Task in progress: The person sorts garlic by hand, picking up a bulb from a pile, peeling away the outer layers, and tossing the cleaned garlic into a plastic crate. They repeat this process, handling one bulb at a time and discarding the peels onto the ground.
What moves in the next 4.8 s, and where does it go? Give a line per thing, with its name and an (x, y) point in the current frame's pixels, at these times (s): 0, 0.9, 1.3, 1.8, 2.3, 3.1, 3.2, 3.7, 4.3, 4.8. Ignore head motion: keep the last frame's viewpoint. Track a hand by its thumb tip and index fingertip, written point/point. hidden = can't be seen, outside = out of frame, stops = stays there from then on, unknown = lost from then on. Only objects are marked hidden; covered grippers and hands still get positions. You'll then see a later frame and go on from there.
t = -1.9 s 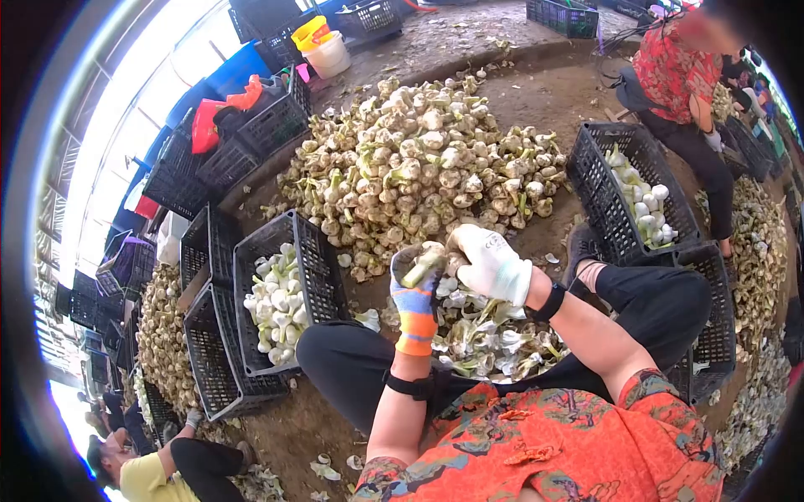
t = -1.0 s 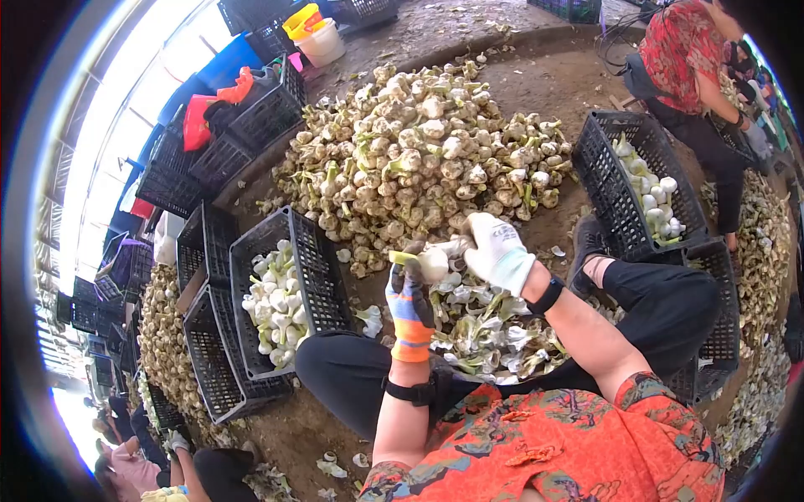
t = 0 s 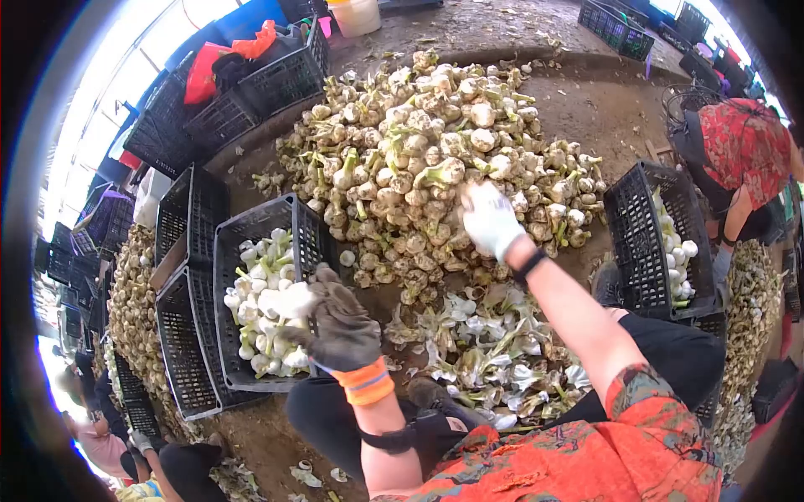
garlic bulb: hidden (485, 313) (518, 342) (533, 341) (531, 340) (533, 354) (529, 355) (505, 328) (478, 325) (466, 316)
left hand: (291, 321)/(316, 276) (494, 324)/(469, 293) (526, 352)/(505, 323) (535, 352)/(513, 316) (542, 349)/(530, 312) (552, 371)/(530, 301) (553, 370)/(532, 302) (494, 313)/(497, 306) (456, 319)/(473, 289) (426, 297)/(463, 289)
right hand: (467, 215)/(466, 200) (497, 316)/(486, 298) (547, 357)/(525, 323) (557, 344)/(549, 325) (567, 340)/(560, 329) (557, 353)/(551, 333) (554, 350)/(548, 335) (530, 347)/(528, 333) (526, 327)/(523, 308) (532, 283)/(517, 271)

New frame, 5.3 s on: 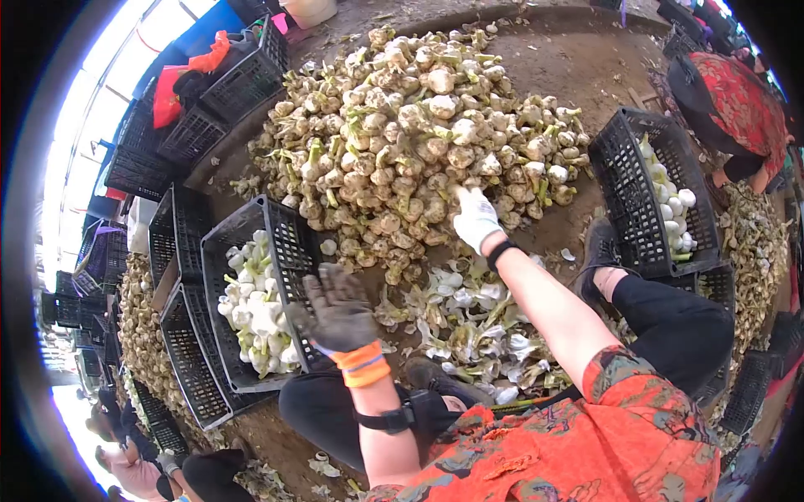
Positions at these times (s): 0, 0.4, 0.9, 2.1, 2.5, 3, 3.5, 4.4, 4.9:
garlic bulb: hidden (439, 242) (397, 335) (453, 322) (476, 313) (484, 303) (480, 300) (492, 328) (493, 319)
left hand: (289, 309)/(312, 272) (403, 266)/(416, 258) (321, 323)/(300, 324) (483, 349)/(429, 311) (493, 329)/(463, 302) (504, 323)/(471, 292) (500, 318)/(476, 277) (510, 362)/(494, 302) (522, 342)/(502, 289)
right hand: (460, 215)/(458, 198) (463, 224)/(461, 219) (427, 307)/(413, 296) (495, 344)/(474, 324) (513, 334)/(500, 313) (521, 322)/(507, 301) (530, 312)/(522, 296) (556, 273)/(559, 262) (522, 324)/(517, 307)

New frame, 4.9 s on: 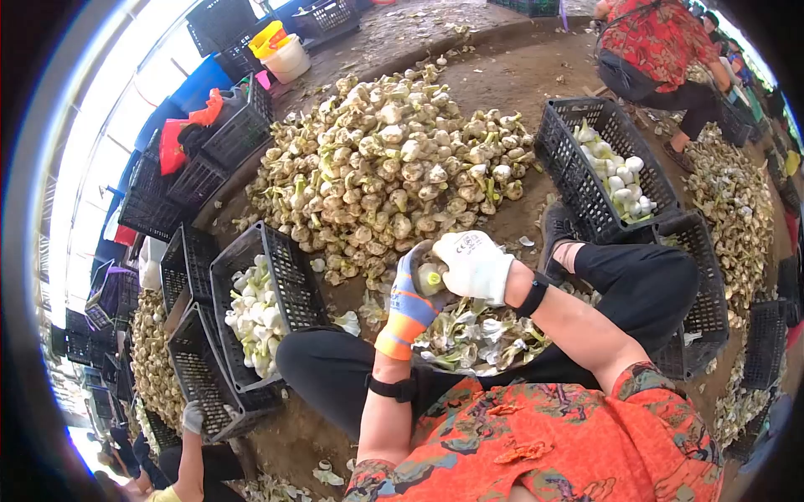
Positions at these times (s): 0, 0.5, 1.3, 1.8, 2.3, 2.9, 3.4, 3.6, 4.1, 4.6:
garlic bulb: (431, 276) (405, 256) (435, 253) (450, 250) hidden hidden hidden hidden hidden hidden
garlic bulb: hidden hidden hidden hidden hidden hidden (395, 231) (409, 233) (413, 243) (420, 239)
left hand: (455, 289)/(427, 244) (385, 249)/(395, 242) (443, 244)/(436, 233) (418, 235)/(431, 226) (383, 253)/(373, 247) (392, 261)/(386, 260) (403, 242)/(384, 229) (419, 248)/(386, 229) (428, 258)/(396, 233) (416, 252)/(405, 226)
right hand: (447, 269)/(443, 258) (466, 242)/(469, 233) (456, 250)/(457, 248) (482, 237)/(468, 235) (467, 208)/(461, 204) (428, 234)/(424, 224) (413, 236)/(409, 214) (429, 214)/(426, 208) (425, 236)/(416, 229) (461, 243)/(441, 230)

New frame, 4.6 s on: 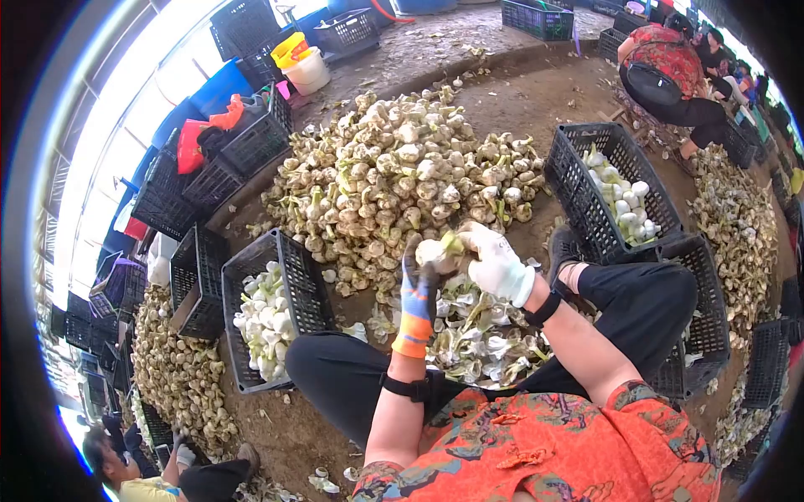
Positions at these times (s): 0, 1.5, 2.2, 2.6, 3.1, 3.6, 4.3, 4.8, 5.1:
garlic bulb: (435, 254) (366, 270) hidden hidden hidden hidden hidden hidden hidden
garlic bulb: hidden hidden (409, 250) (413, 258) (422, 274) (432, 286) (408, 273) (276, 287) hidden
left hand: (430, 265)/(420, 241) (343, 276)/(352, 260) (424, 264)/(401, 239) (426, 273)/(400, 246) (442, 285)/(421, 255) (448, 299)/(418, 249) (389, 274)/(390, 265) (287, 295)/(304, 273) (369, 275)/(380, 270)
right hand: (473, 259)/(454, 245) (484, 278)/(489, 275) (417, 238)/(414, 234) (426, 257)/(418, 250) (446, 260)/(442, 255) (450, 278)/(443, 264) (429, 271)/(431, 261) (428, 253)/(430, 239) (410, 244)/(412, 226)

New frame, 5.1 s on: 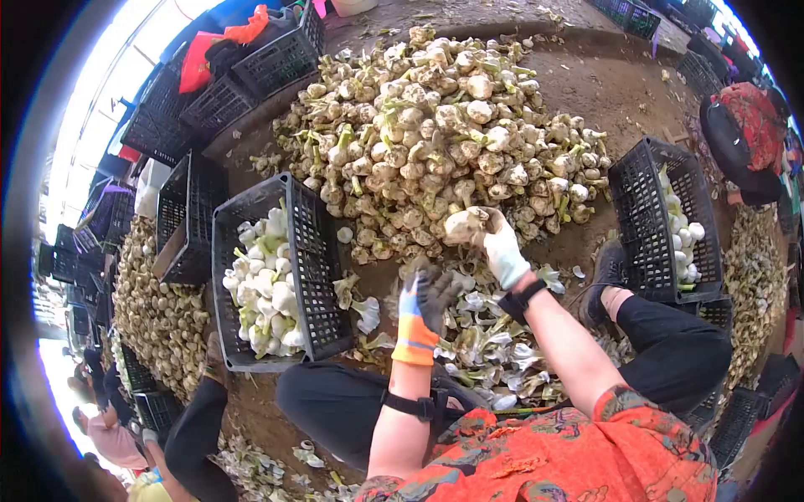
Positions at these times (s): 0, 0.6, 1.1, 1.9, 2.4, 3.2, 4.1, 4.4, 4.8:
garlic bulb: (464, 226) (488, 308) (528, 330) (515, 323) (521, 328) (514, 316) hidden hidden hidden
garlic bulb: hidden hidden hidden hidden hidden hidden hidden (506, 241) (514, 270)
left hand: (413, 269)/(425, 260) (501, 320)/(470, 277) (509, 347)/(503, 299) (530, 353)/(511, 293) (542, 351)/(528, 297) (488, 312)/(514, 288) (458, 271)/(444, 262) (472, 257)/(463, 249) (517, 291)/(501, 251)
right hand: (469, 234)/(473, 210) (500, 312)/(496, 294) (577, 334)/(566, 322) (585, 301)/(576, 278) (563, 293)/(569, 272) (633, 292)/(626, 272) (531, 233)/(533, 223) (518, 247)/(516, 241) (562, 263)/(554, 242)

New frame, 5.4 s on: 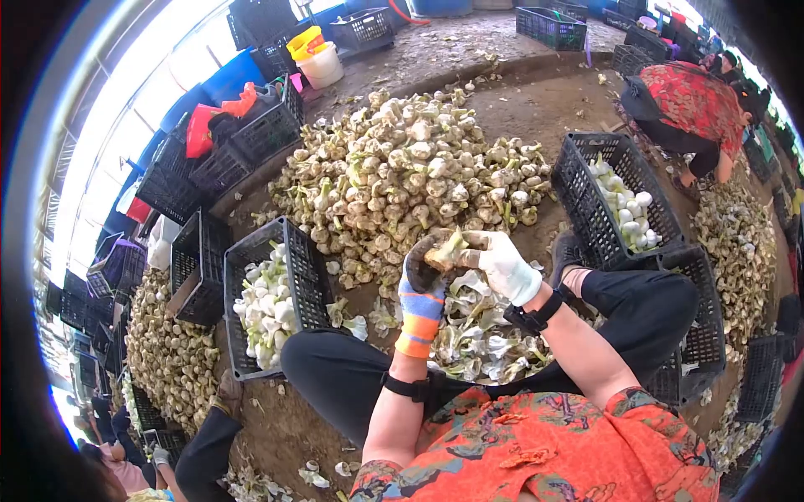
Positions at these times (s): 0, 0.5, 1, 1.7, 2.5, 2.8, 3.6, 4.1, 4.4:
garlic bulb: (442, 255) (446, 258) (449, 269) (439, 259) (429, 261) (414, 258) (389, 259) (408, 267) (389, 261)
left hand: (453, 272)/(432, 240) (452, 266)/(437, 239) (471, 283)/(443, 241) (430, 259)/(432, 242) (440, 259)/(431, 245) (407, 261)/(405, 252) (392, 256)/(388, 250) (410, 268)/(408, 256) (367, 265)/(379, 252)
right hand: (458, 255)/(449, 250) (473, 254)/(469, 247) (477, 263)/(472, 248) (471, 247)/(472, 237) (439, 257)/(442, 238) (433, 258)/(436, 238) (405, 259)/(407, 244) (417, 265)/(421, 251) (429, 265)/(430, 254)

